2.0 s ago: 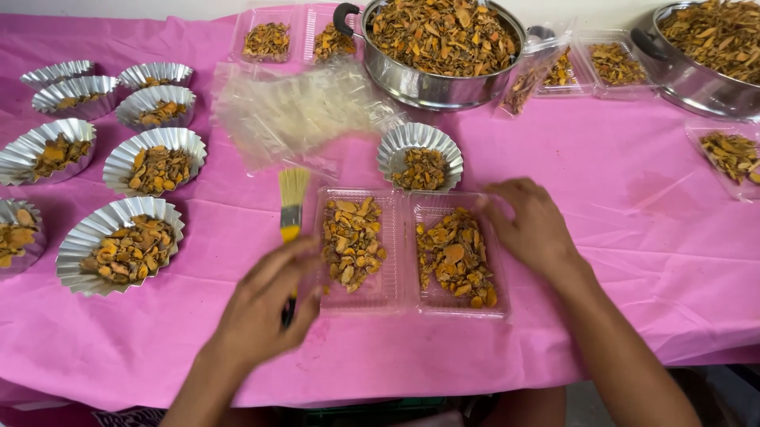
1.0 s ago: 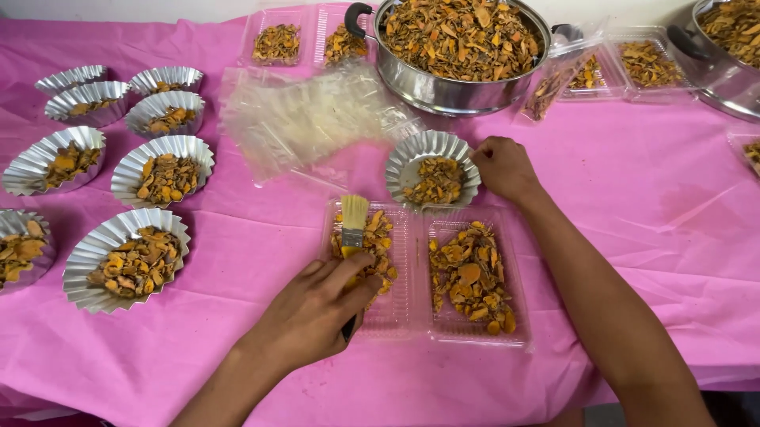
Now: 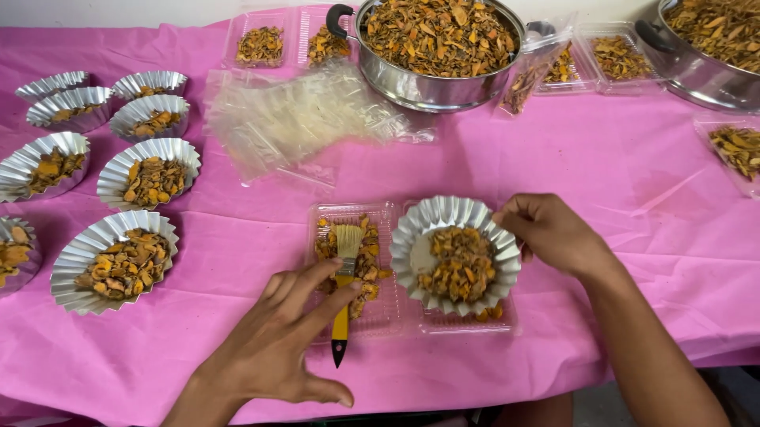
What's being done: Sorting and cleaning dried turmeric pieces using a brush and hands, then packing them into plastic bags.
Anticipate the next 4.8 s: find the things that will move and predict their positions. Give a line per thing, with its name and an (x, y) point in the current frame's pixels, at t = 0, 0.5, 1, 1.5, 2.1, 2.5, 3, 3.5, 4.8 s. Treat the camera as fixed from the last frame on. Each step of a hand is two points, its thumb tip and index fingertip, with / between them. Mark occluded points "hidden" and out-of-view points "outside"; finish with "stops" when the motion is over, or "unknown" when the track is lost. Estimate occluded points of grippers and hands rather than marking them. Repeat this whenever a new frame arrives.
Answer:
clear plastic zip bag: hidden (292, 161) (244, 163) (344, 121) (437, 148) (445, 147) (435, 142) (445, 127) (436, 126)
left hand: (352, 401)/(354, 284) (279, 165)/(261, 164) (208, 166)/(211, 151) (319, 112)/(331, 93) (409, 150)/(418, 155) (420, 145)/(422, 140) (419, 171)/(416, 160) (399, 149)/(411, 126) (398, 161)/(405, 137)
right hand: (496, 213)/(501, 232) (527, 215)/(522, 233) (524, 211)/(532, 221) (375, 214)/(381, 86) (414, 188)/(447, 90) (422, 182)/(459, 105) (425, 181)/(459, 109) (483, 121)/(493, 119) (484, 122)/(483, 127)

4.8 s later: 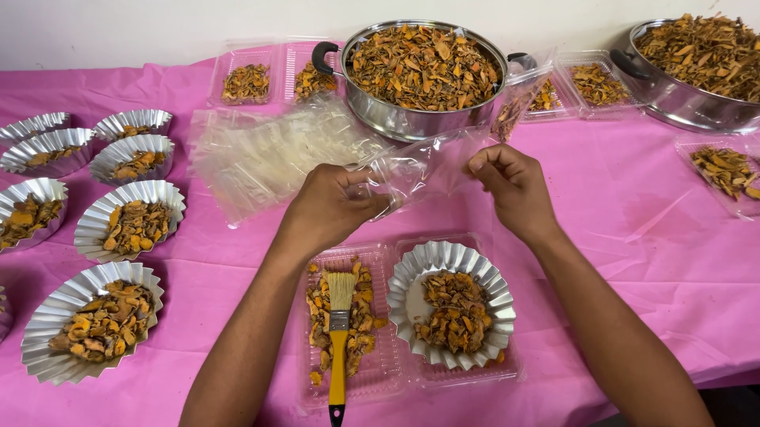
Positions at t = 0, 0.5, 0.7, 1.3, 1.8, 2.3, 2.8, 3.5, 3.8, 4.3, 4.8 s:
clear plastic zip bag: (425, 168) (466, 199) (467, 211) (520, 213) (511, 224) (512, 231) (514, 216) (514, 217) (512, 217) stops
pinch of dried turmeric pieces: hidden hidden hidden hidden hidden hidden hidden hidden hidden (464, 302) (445, 211)
left hand: (388, 208)/(394, 182) (432, 225)/(431, 223) (443, 225)/(451, 202) (427, 299)/(466, 299) (483, 222)/(492, 208) (498, 225)/(506, 218) (456, 287)/(473, 274) (440, 305)/(464, 298) (460, 327)/(475, 307) (452, 300)/(457, 302) (446, 214)/(461, 201)
right hand: (473, 162)/(472, 167) (403, 258)/(419, 173) (427, 241)/(440, 171) (500, 252)/(510, 176) (496, 267)/(498, 191) (488, 267)/(492, 199) (494, 254)/(504, 177) (496, 248)/(502, 178) (491, 248)/(501, 180) (493, 250)/(502, 182) (486, 251)/(499, 183)

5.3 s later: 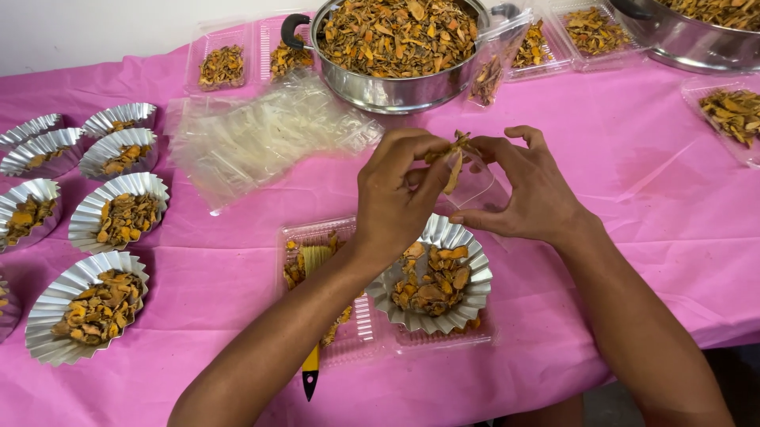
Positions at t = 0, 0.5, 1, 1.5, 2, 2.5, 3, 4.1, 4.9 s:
clear plastic zip bag: (477, 187) (472, 194) (464, 200) (466, 192) (471, 185) (474, 182) (468, 188) stops
pinch of dried turmeric pieces: hidden hidden hidden hidden (456, 281) (452, 269) (410, 169) hidden hidden
left hand: (447, 155)/(447, 137) (437, 186)/(438, 177) (441, 173)/(461, 168) (428, 184)/(432, 164) (445, 299)/(454, 278) (433, 276)/(434, 279) (417, 183)/(431, 164) (406, 284)/(425, 264) (422, 276)/(435, 273)
right hand: (449, 219)/(467, 145) (451, 223)/(464, 154) (445, 238)/(452, 167) (453, 233)/(457, 147) (451, 221)/(463, 139) (459, 219)/(466, 139) (451, 229)/(459, 148) (446, 219)/(462, 138) (448, 221)/(458, 140)

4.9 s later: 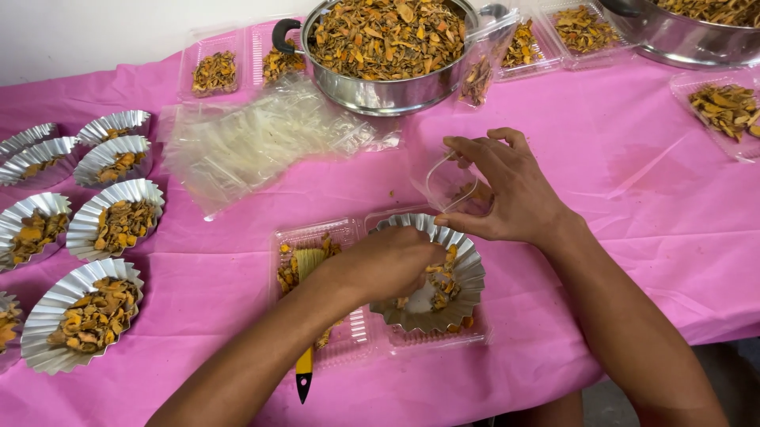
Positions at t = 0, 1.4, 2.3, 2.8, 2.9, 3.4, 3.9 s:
pinch of dried turmeric pieces: hidden hidden (447, 281) (447, 281) (447, 281) (451, 285) (429, 248)
left hand: (414, 275)/(426, 272) (429, 299)/(449, 263) (421, 269)/(429, 277) (425, 174)/(442, 151) (413, 178)/(424, 168) (443, 297)/(442, 282) (423, 258)/(422, 258)

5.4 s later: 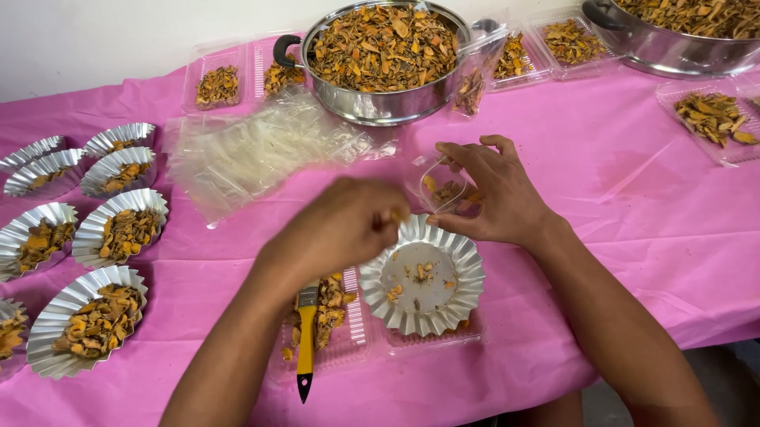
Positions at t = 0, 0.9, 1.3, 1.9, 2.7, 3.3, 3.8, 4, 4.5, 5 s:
left hand: (387, 240)/(402, 237) (418, 281)/(416, 279) (416, 281)/(412, 282) (414, 284)/(412, 283) (383, 282)/(389, 290) (387, 283)/(392, 284) (403, 208)/(413, 206) (394, 299)/(404, 305) (383, 271)/(385, 268) (383, 285)/(391, 279)

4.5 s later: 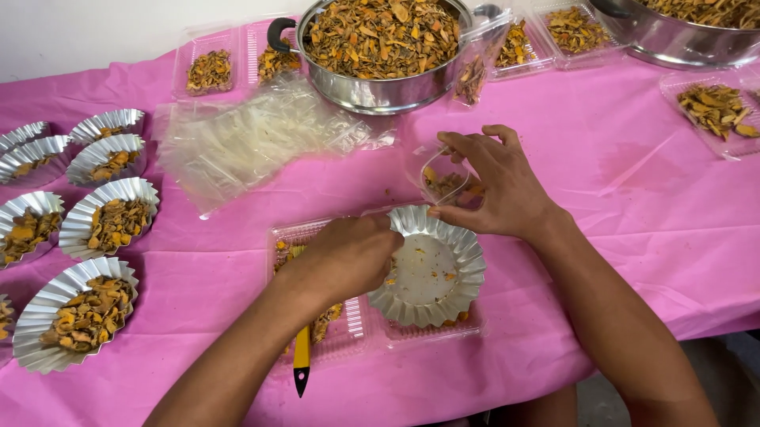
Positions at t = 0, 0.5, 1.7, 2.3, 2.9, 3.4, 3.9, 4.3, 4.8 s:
left hand: (382, 263)/(384, 260) (381, 277)/(390, 271) (426, 171)/(420, 183) (380, 277)/(387, 273) (396, 183)/(399, 193) (408, 256)/(406, 253) (413, 169)/(407, 179) (387, 259)/(385, 257) (415, 262)/(411, 266)

